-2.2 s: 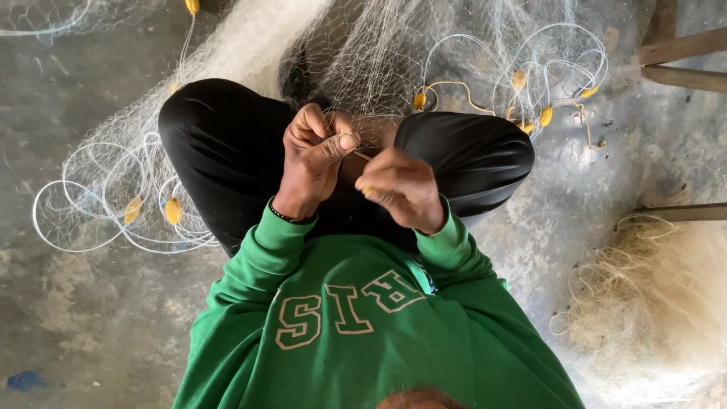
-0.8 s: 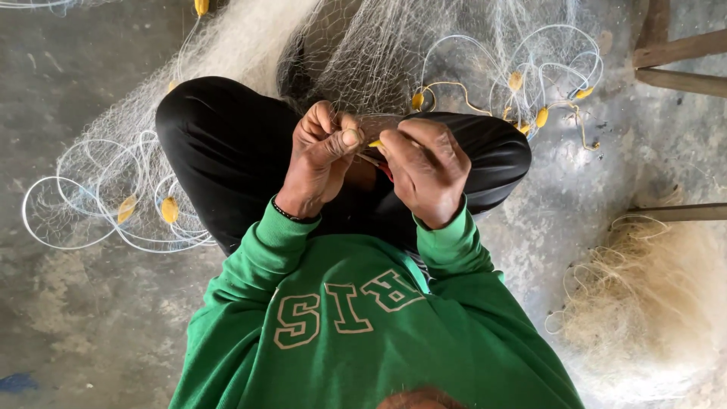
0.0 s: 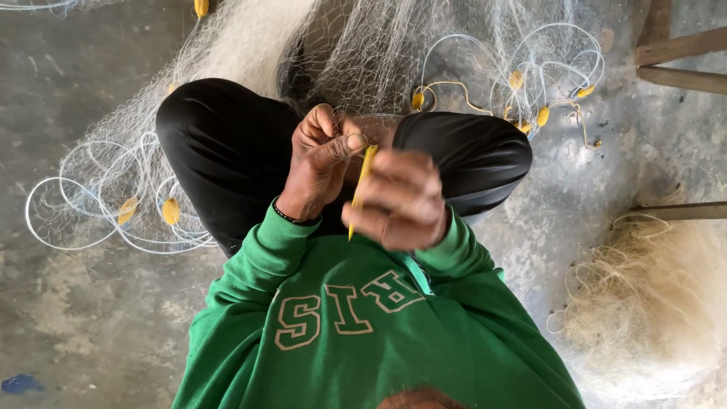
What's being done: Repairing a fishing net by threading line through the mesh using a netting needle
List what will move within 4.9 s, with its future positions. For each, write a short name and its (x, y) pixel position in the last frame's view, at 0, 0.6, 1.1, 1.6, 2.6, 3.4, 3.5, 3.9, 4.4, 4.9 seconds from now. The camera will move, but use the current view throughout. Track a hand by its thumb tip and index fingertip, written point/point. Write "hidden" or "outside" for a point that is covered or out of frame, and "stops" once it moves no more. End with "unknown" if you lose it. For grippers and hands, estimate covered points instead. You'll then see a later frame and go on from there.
yellow netting needle: (360, 189) (331, 213) (378, 163) (325, 206) (361, 149) (386, 166) (383, 168) (473, 148) (388, 164) (379, 173)
left hand: (358, 142)/(327, 138) (348, 134)/(323, 136) (348, 136)/(324, 145) (349, 137)/(325, 145) (346, 137)/(325, 149) (354, 136)/(331, 147) (347, 133)/(327, 143) (347, 142)/(320, 152) (350, 140)/(325, 148) (351, 138)/(326, 150)
right hand: (354, 212)/(347, 214) (338, 207)/(323, 208) (385, 164)/(383, 158) (329, 202)/(329, 205) (369, 144)/(368, 149) (389, 194)/(382, 178) (392, 195)/(386, 178) (508, 161)/(493, 151) (390, 167)/(380, 166) (380, 176)/(380, 170)

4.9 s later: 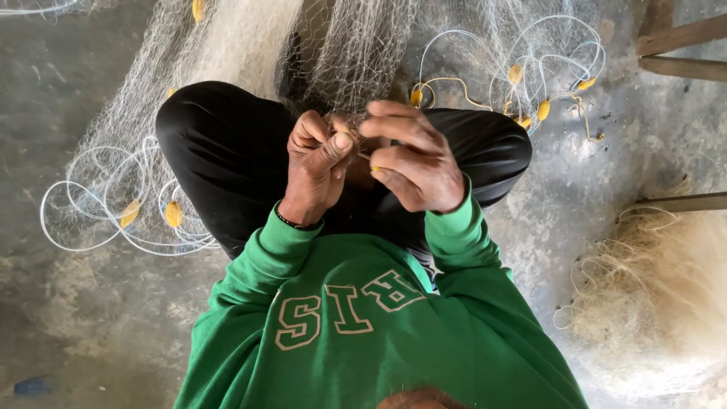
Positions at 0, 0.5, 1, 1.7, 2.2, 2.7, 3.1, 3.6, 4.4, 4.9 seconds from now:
yellow netting needle: (375, 170) (372, 163) (377, 171) (409, 180) (371, 165) (386, 167) (384, 163) (382, 163) (372, 155) (369, 166)
white fishing net with yellow floats: (352, 62) (346, 62) (343, 61) (342, 64) (334, 64) (329, 63) (317, 65) (324, 66) (332, 68) (332, 69)
left hand: (347, 137)/(323, 150) (334, 127)/(310, 144) (325, 127)/(306, 137) (331, 131)/(311, 143) (321, 136)/(302, 144) (295, 135)/(289, 131) (294, 147)/(291, 135) (306, 151)/(303, 135) (306, 147)/(305, 132) (294, 140)/(301, 131)
right hand: (375, 173)/(375, 167) (368, 165)/(371, 165) (375, 172)/(376, 171) (404, 182)/(397, 174) (367, 166)/(365, 165) (383, 167)/(379, 163) (383, 163)/(381, 160) (354, 139)/(346, 119) (348, 134)/(341, 135) (346, 143)/(343, 149)

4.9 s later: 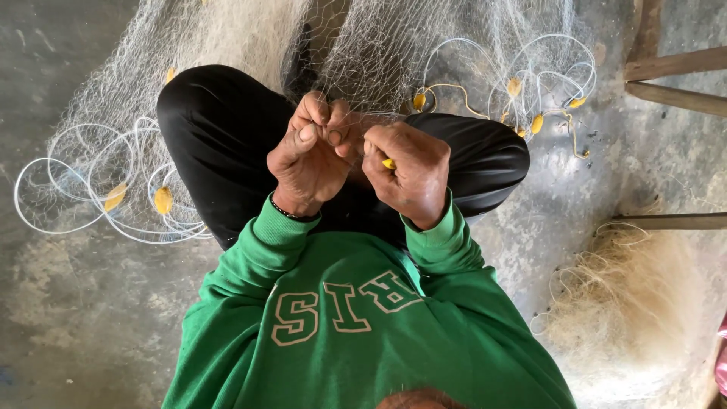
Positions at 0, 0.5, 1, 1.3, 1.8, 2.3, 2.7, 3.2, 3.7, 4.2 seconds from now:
yellow netting needle: (389, 164) (399, 185) (386, 223) (344, 249) (353, 267) (428, 209) (426, 163) (511, 130) (414, 130) (551, 261)
white fishing net with yellow floats: (359, 62) (361, 62) (361, 62) (364, 63) (367, 62) (368, 61) (372, 58) (387, 56) stops
left hand: (312, 131)/(318, 123) (315, 133)/(322, 125) (311, 136)/(319, 131) (315, 141)/(321, 135) (323, 151)/(326, 143) (322, 155)/(323, 138) (343, 160)/(324, 153) (316, 142)/(316, 134) (335, 151)/(335, 139) (334, 143)/(339, 135)
right hand: (368, 139)/(364, 145) (384, 150)/(374, 148) (375, 200)/(362, 197) (347, 229)/(333, 224) (356, 255)/(338, 242) (437, 210)/(416, 191) (438, 160)/(434, 165) (513, 141)/(504, 132) (418, 133)/(426, 125) (518, 242)/(509, 226)

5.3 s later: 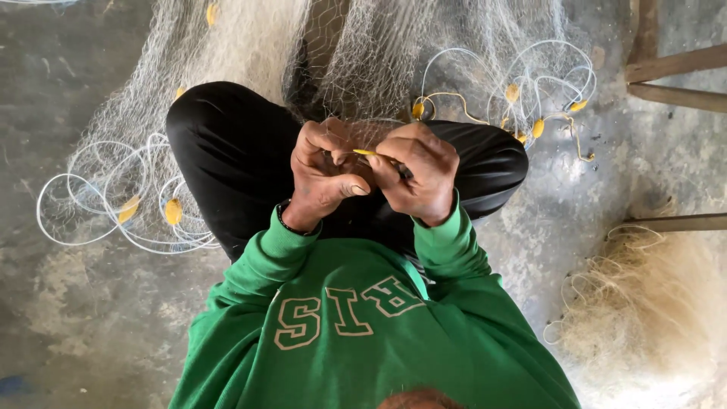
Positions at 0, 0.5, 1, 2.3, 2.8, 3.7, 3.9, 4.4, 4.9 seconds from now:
yellow netting needle: (370, 153) (379, 146) (380, 152) (391, 188) (387, 188) (365, 220) (390, 195) (397, 155) (395, 155)
white fishing net with yellow floats: (357, 65) (361, 66) (362, 63) (366, 66) (364, 67) (368, 57) (364, 57) (370, 57) (371, 61)
left hand: (363, 187)/(335, 153) (369, 179)/(341, 146) (355, 151)/(357, 158) (303, 127)/(348, 125) (300, 116)/(342, 127) (381, 168)/(363, 157) (362, 151)/(362, 152) (353, 136)/(361, 146) (364, 139)/(373, 150)
right hand: (369, 152)/(373, 151) (381, 146)/(387, 147) (376, 155)/(386, 143) (385, 178)/(376, 169) (384, 177)/(371, 171) (368, 218)/(353, 195) (389, 200)/(380, 177) (428, 149)/(403, 147) (412, 152)/(402, 150)

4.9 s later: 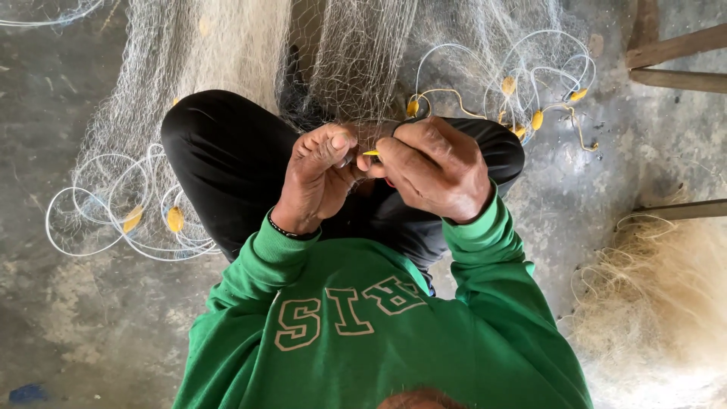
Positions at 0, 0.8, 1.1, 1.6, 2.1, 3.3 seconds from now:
yellow netting needle: (373, 153) (546, 145) (474, 132) (412, 197) (416, 142) (429, 151)
white fishing net with yellow floats: (348, 62) (346, 64) (344, 66) (352, 65) (348, 67) (343, 77)
left hand: (345, 139)/(356, 150) (339, 138)/(347, 143) (334, 139)/(342, 147) (334, 138)/(342, 143) (320, 144)/(329, 134) (305, 152)/(307, 131)
right hand: (388, 150)/(379, 148) (558, 141)/(549, 138) (449, 130)/(457, 109) (414, 178)/(398, 178) (390, 157)/(380, 133) (391, 156)/(395, 161)

